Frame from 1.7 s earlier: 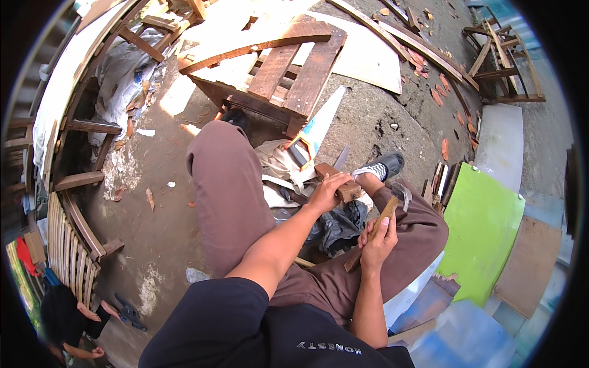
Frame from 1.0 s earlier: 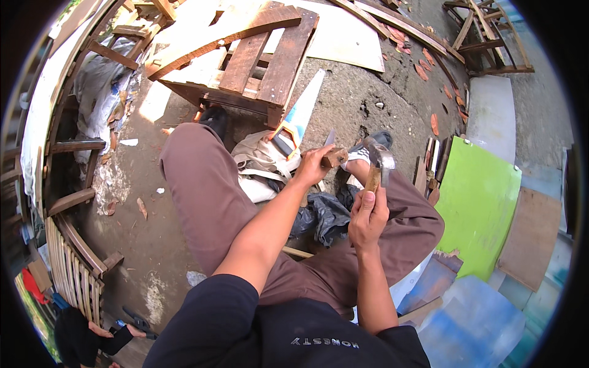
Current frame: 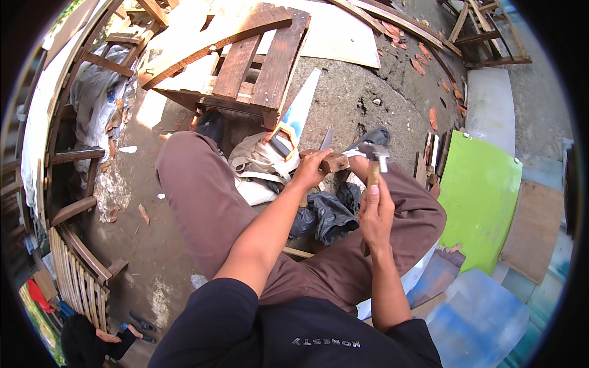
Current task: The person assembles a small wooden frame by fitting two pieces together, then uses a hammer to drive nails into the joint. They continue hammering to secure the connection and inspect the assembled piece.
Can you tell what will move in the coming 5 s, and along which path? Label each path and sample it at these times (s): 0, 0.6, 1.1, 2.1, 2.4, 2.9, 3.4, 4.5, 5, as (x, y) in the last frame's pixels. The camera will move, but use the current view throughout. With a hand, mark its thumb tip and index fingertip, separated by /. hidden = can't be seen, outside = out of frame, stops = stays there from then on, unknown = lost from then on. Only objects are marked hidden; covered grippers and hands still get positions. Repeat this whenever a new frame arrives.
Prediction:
claw hammer with wooden handle: (373, 177) (369, 185) (356, 185) (354, 186) (409, 180) (418, 178) (419, 185) (402, 209) (375, 184)
dark brown wooden plank: (329, 162) (327, 163) (326, 165) (325, 165) (327, 163) (327, 163) (326, 162) (328, 164) (317, 152)
left hand: (324, 166)/(332, 149) (323, 167)/(330, 151) (323, 170)/(331, 153) (320, 171)/(329, 154) (320, 169)/(328, 152) (320, 171)/(328, 152) (321, 170)/(326, 152) (323, 173)/(328, 155) (322, 157)/(317, 144)
right hand: (373, 186)/(370, 172) (370, 187)/(361, 191) (355, 188)/(353, 196) (350, 188)/(353, 195) (388, 191)/(378, 196) (394, 189)/(383, 197) (400, 197)/(384, 204) (391, 203)/(376, 210) (374, 183)/(363, 195)

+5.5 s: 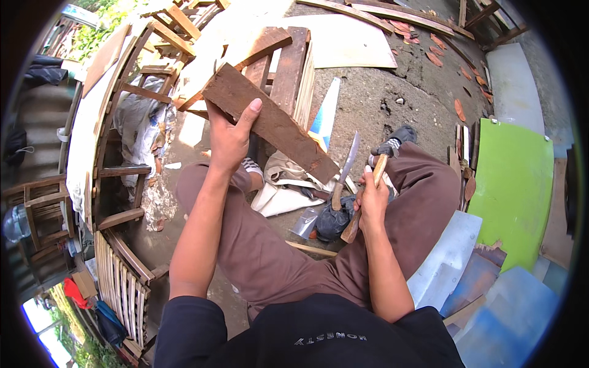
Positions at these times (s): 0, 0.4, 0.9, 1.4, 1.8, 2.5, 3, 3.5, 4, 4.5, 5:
claw hammer with wooden handle: (375, 177) (349, 168) (387, 87) (317, 30) (299, 24) (312, 31) (307, 24) (313, 30) (309, 30) (305, 31) (309, 35)
dark brown wooden plank: (271, 124) (268, 134) (253, 107) (231, 59) (229, 56) (241, 56) (231, 50) (241, 55) (238, 55) (235, 58) (233, 59)
left hand: (260, 107)/(233, 91) (244, 110)/(211, 102) (204, 111)/(204, 116) (186, 93)/(184, 96) (183, 92)/(184, 90) (187, 86)/(197, 96) (175, 80)/(194, 98) (196, 96)/(195, 99) (191, 97)/(191, 102) (187, 97)/(186, 103) (183, 100)/(188, 103)
right hand: (369, 168)/(362, 179) (337, 166)/(338, 168) (359, 78)/(365, 79) (307, 19)/(306, 33) (288, 21)/(290, 31) (302, 25)/(305, 27) (297, 17)/(300, 21) (307, 19)/(305, 28) (299, 21)/(301, 29) (294, 26)/(298, 34) (295, 30)/(303, 34)

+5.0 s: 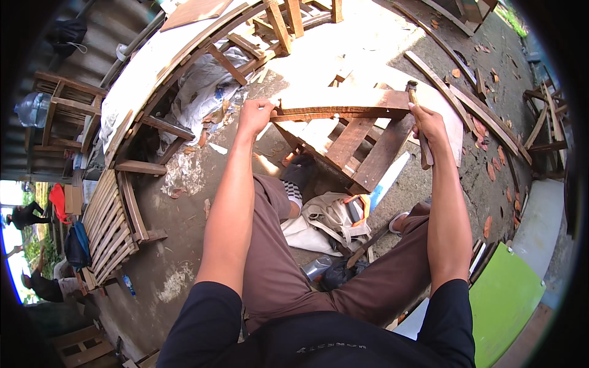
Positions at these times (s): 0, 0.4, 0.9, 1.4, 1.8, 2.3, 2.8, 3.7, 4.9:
claw hammer with wooden handle: (417, 115) (417, 115) (410, 116) (415, 114) (469, 131) (481, 147) (418, 122) (418, 207) (384, 192)
dark brown wooden plank: (344, 100) (344, 101) (342, 100) (348, 100) (417, 103) (434, 141) (366, 126) (395, 121) (395, 121)
brown wooden plank with nail: (336, 115) (336, 115) (336, 115) (336, 115) (332, 107) (337, 101) (264, 104) (329, 117) (378, 140)
left hand: (272, 105)/(274, 110) (273, 101)/(274, 98) (274, 102)/(279, 106) (283, 112)/(283, 109) (300, 113)/(297, 103) (306, 113)/(297, 103) (269, 83)/(248, 100) (364, 126)/(357, 115) (367, 163)/(382, 138)
right hand: (410, 104)/(410, 108) (408, 101)/(410, 108) (403, 100)/(405, 106) (412, 96)/(411, 101) (478, 107)/(477, 113) (491, 121)/(489, 125) (421, 103)/(419, 108) (417, 216)/(416, 207) (389, 208)/(383, 208)

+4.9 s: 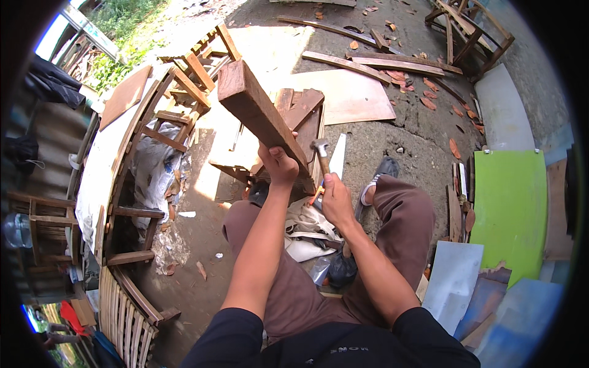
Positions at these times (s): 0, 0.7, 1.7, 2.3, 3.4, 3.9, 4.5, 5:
claw hammer with wooden handle: (325, 170) (334, 171) (307, 111) (279, 110) (265, 117) stops
dark brown wooden plank: (299, 109) (299, 109) (299, 109) (299, 109) (293, 130) (367, 134) (357, 155) (352, 149)
brown wooden plank with nail: (265, 124) (266, 121) (219, 168) (219, 161) (222, 161) (272, 145) (327, 142) (326, 142)
left hand: (276, 148)/(288, 127) (272, 144)/(282, 124) (191, 148)/(218, 140) (201, 136)/(227, 130) (199, 140)/(224, 137) (274, 143)/(258, 131) (332, 165)/(323, 138) (341, 177)/(326, 141)
right hand: (329, 177)/(328, 182) (333, 178)/(329, 193) (320, 121)/(324, 113) (289, 110)/(289, 101) (310, 102)/(324, 95) (395, 85)/(388, 75) (390, 114)/(370, 106) (381, 112)/(362, 111)

